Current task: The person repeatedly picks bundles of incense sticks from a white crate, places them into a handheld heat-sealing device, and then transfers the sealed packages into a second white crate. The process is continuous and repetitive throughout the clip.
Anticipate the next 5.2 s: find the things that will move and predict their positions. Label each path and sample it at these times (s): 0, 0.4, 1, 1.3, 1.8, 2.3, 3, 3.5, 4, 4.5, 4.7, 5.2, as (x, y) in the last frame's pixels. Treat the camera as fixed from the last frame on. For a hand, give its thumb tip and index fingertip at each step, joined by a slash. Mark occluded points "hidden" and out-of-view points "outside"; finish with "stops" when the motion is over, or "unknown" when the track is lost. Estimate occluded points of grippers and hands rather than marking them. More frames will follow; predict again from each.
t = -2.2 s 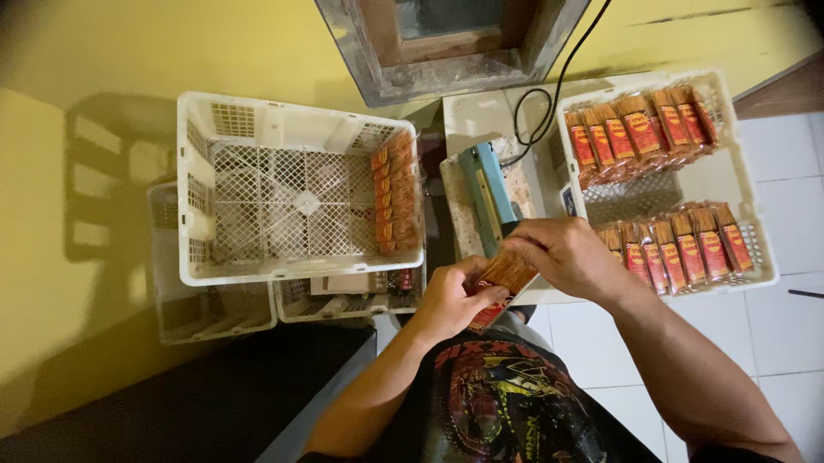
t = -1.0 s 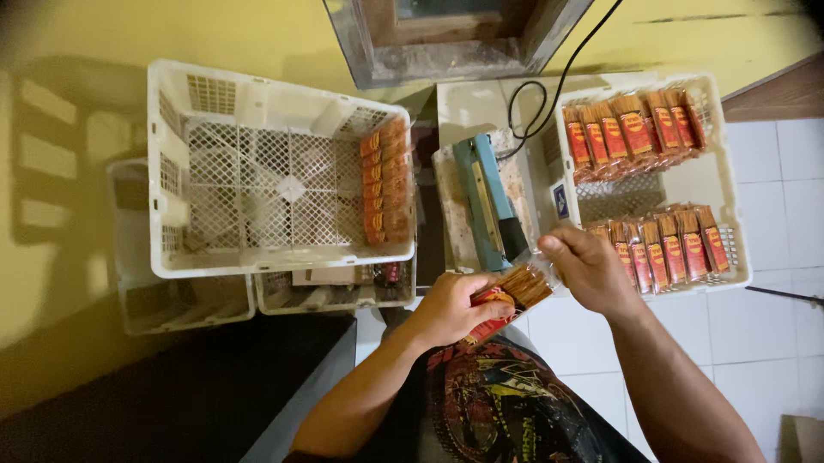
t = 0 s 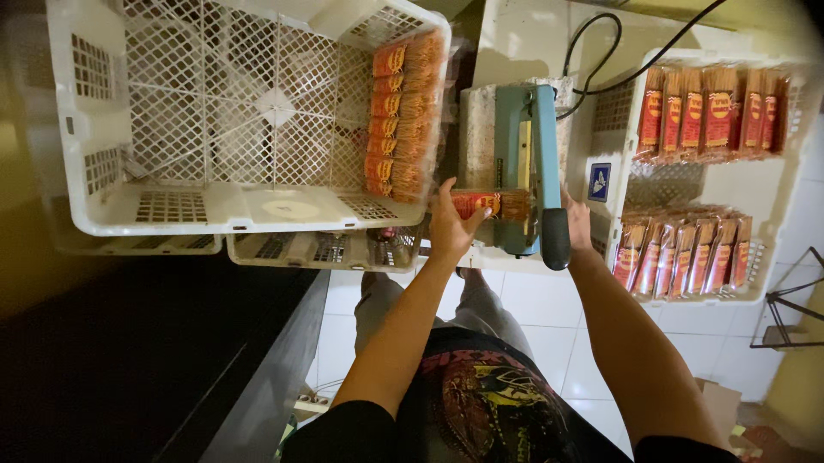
blue heat sealer with hinged lever: (541, 174) (543, 169) (538, 154) (536, 148) (540, 139) (546, 142) (534, 153) (544, 150) (539, 148) (534, 149) stops
red-labelled incense stick packet: hidden hidden hidden hidden (416, 56) (394, 70) (538, 217) (534, 218) stops
left hand: (489, 209)/(451, 178) (491, 208)/(454, 174) (490, 216)/(451, 175) (445, 182)/(441, 171) (395, 87)/(407, 52) (400, 94)/(383, 68) (541, 233)/(538, 209) (543, 230)/(530, 208) (550, 230)/(539, 209) (544, 237)/(534, 214) (548, 235)/(539, 213) (547, 228)/(542, 214)
right hand: (549, 205)/(548, 184) (540, 207)/(571, 177) (522, 210)/(562, 177) (523, 209)/(558, 176) (525, 210)/(557, 178) (523, 207)/(559, 178) (498, 221)/(540, 185) (501, 215)/(546, 183) (499, 218)/(543, 184) (502, 211)/(532, 184) (499, 220)/(528, 191) (502, 218)/(533, 190)

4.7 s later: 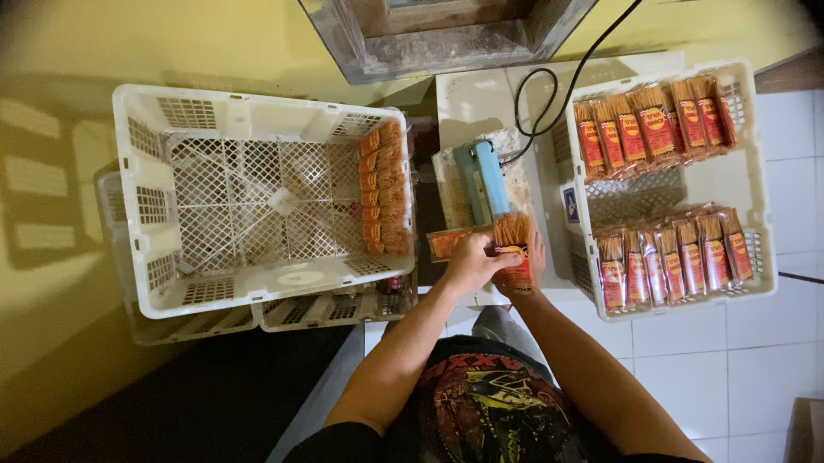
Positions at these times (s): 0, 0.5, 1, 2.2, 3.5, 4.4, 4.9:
blue heat sealer with hinged lever: (489, 189) (488, 191) (492, 193) (530, 196) (476, 233) stops
red-labelled incense stick packet: (455, 243) (455, 243) (455, 243) (452, 258) (680, 246) stops
red-labelled incense stick packet: (512, 251) (507, 252) (460, 230) (451, 245) (433, 388) outside (449, 435)
left hand: (522, 260)/(513, 242) (517, 254)/(513, 242) (469, 229)/(460, 225) (456, 251)/(453, 247) (445, 390)/(427, 374) outside (454, 460)/(448, 438)
right hand: (491, 255)/(510, 224) (491, 253)/(512, 223) (494, 247)/(515, 216) (507, 247)/(541, 218) (434, 374)/(419, 357) (362, 452)/(397, 441) (434, 379)/(459, 385)

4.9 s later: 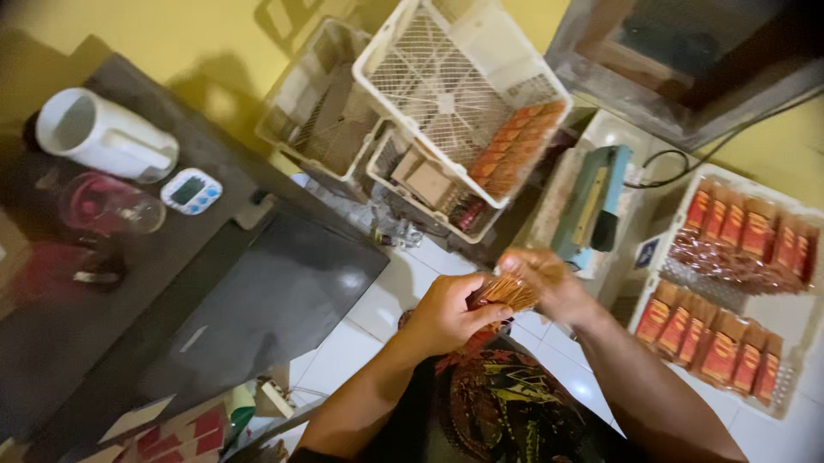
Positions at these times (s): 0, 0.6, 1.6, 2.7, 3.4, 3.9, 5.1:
blue heat sealer with hinged lever: (595, 206) (595, 206) (595, 206) (613, 180) (615, 172) stops
red-labelled incense stick packet: (496, 306) (543, 298) (546, 251) (552, 232) (550, 221) stops
red-labelled incense stick packet: hidden hidden hidden hidden (532, 126) (531, 132) (585, 233)
left hand: (505, 312)/(501, 302) (558, 310)/(552, 294) (542, 248)/(529, 222) (546, 241)/(528, 215) (515, 144)/(534, 126) (516, 139)/(525, 127) (589, 236)/(580, 233)
right hand: (517, 257)/(519, 285) (593, 269)/(583, 288) (585, 291)/(589, 280) (569, 250)/(612, 233) (579, 248)/(609, 232) (580, 246)/(609, 231) (563, 254)/(598, 236)

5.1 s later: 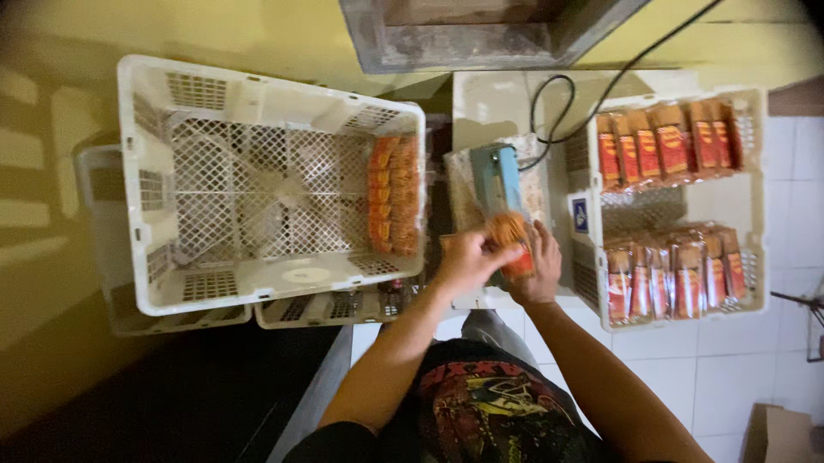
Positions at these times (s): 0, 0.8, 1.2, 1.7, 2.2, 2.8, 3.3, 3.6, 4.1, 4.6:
blue heat sealer with hinged lever: (503, 193) (496, 196) (495, 198) (495, 198) (496, 200) (504, 208) (502, 214) (500, 211) (501, 203) (506, 217)
red-labelled incense stick packet: (461, 244) (461, 244) (461, 244) (461, 244) (461, 244) (461, 244) (459, 260) (455, 264) (469, 260) (618, 337)
red-labelled incense stick packet: (511, 246) (528, 264) (537, 271) (534, 274) (528, 268) (488, 234) (473, 241) (473, 247) (472, 245) (569, 337)
left hand: (515, 254)/(507, 242) (533, 267)/(528, 243) (542, 276)/(532, 256) (541, 280)/(535, 259) (538, 273)/(530, 266) (499, 244)/(489, 235) (474, 256)/(468, 238) (471, 261)/(464, 246) (476, 253)/(469, 245) (582, 353)/(579, 328)
right hand: (504, 260)/(528, 224) (498, 264)/(520, 234) (547, 250)/(530, 228) (548, 252)/(530, 229) (503, 261)/(516, 236) (505, 264)/(530, 228) (503, 263)/(526, 230) (504, 262)/(526, 231) (516, 258)/(546, 232) (631, 306)/(628, 281)

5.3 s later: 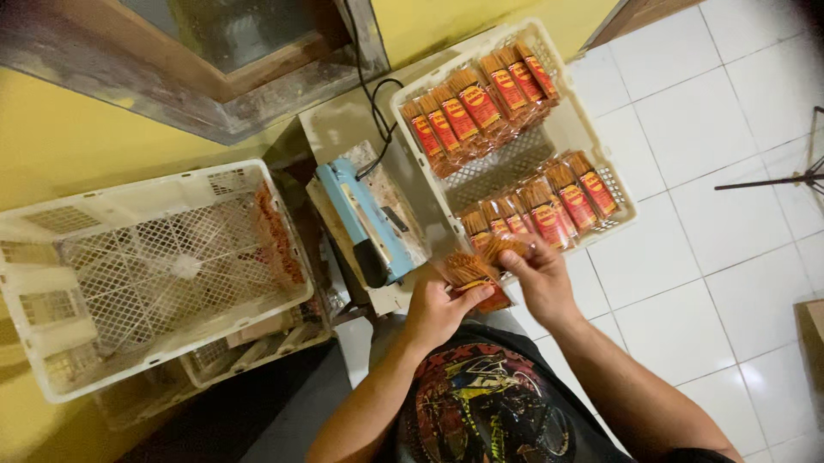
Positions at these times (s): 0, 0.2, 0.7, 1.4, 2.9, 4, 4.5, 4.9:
red-labelled incense stick packet: (507, 253) (570, 214) (569, 190) (563, 194) stops
red-labelled incense stick packet: (474, 279) (448, 284) (429, 298) (428, 306) (310, 343) (394, 338) (367, 255) (353, 255)
left hand: (489, 289)/(486, 272) (464, 294)/(461, 281) (444, 306)/(441, 302) (442, 312)/(436, 306) (327, 341)/(327, 329) (385, 351)/(392, 321) (357, 260)/(335, 254) (359, 257)/(332, 250)
right hand: (509, 250)/(506, 240) (594, 185)/(586, 186) (532, 198)/(562, 178) (484, 255)/(501, 211) (317, 309)/(318, 292) (427, 283)/(437, 290) (418, 229)/(412, 212) (400, 208)/(410, 206)

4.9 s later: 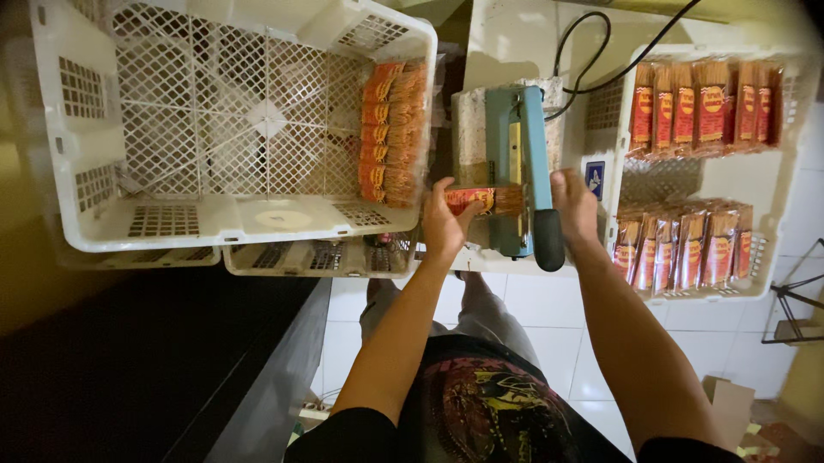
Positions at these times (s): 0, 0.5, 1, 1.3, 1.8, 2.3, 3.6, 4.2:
blue heat sealer with hinged lever: (529, 175) (527, 165) (525, 162) (524, 161) (522, 160) (518, 160) (519, 159) (554, 170)
red-labelled incense stick packet: (482, 201) (484, 201) (474, 201) (474, 201) (474, 201) (474, 201) (450, 219) (451, 219)
red-labelled incense stick packet: (390, 84) (390, 84) (390, 84) (387, 75) (392, 93) (485, 180) (480, 195) (472, 206)
left hand: (480, 204)/(450, 179) (483, 204)/(452, 177) (469, 227)/(454, 202) (387, 107)/(386, 83) (385, 102)/(382, 84) (496, 184)/(492, 169) (482, 213)/(464, 204) (474, 209)/(461, 203)
right hand: (557, 177)/(556, 177) (506, 215)/(561, 178) (513, 213)/(551, 180) (514, 213)/(549, 181) (514, 214)/(545, 183) (509, 217)/(538, 183) (512, 220)/(540, 194) (533, 226)/(577, 203)

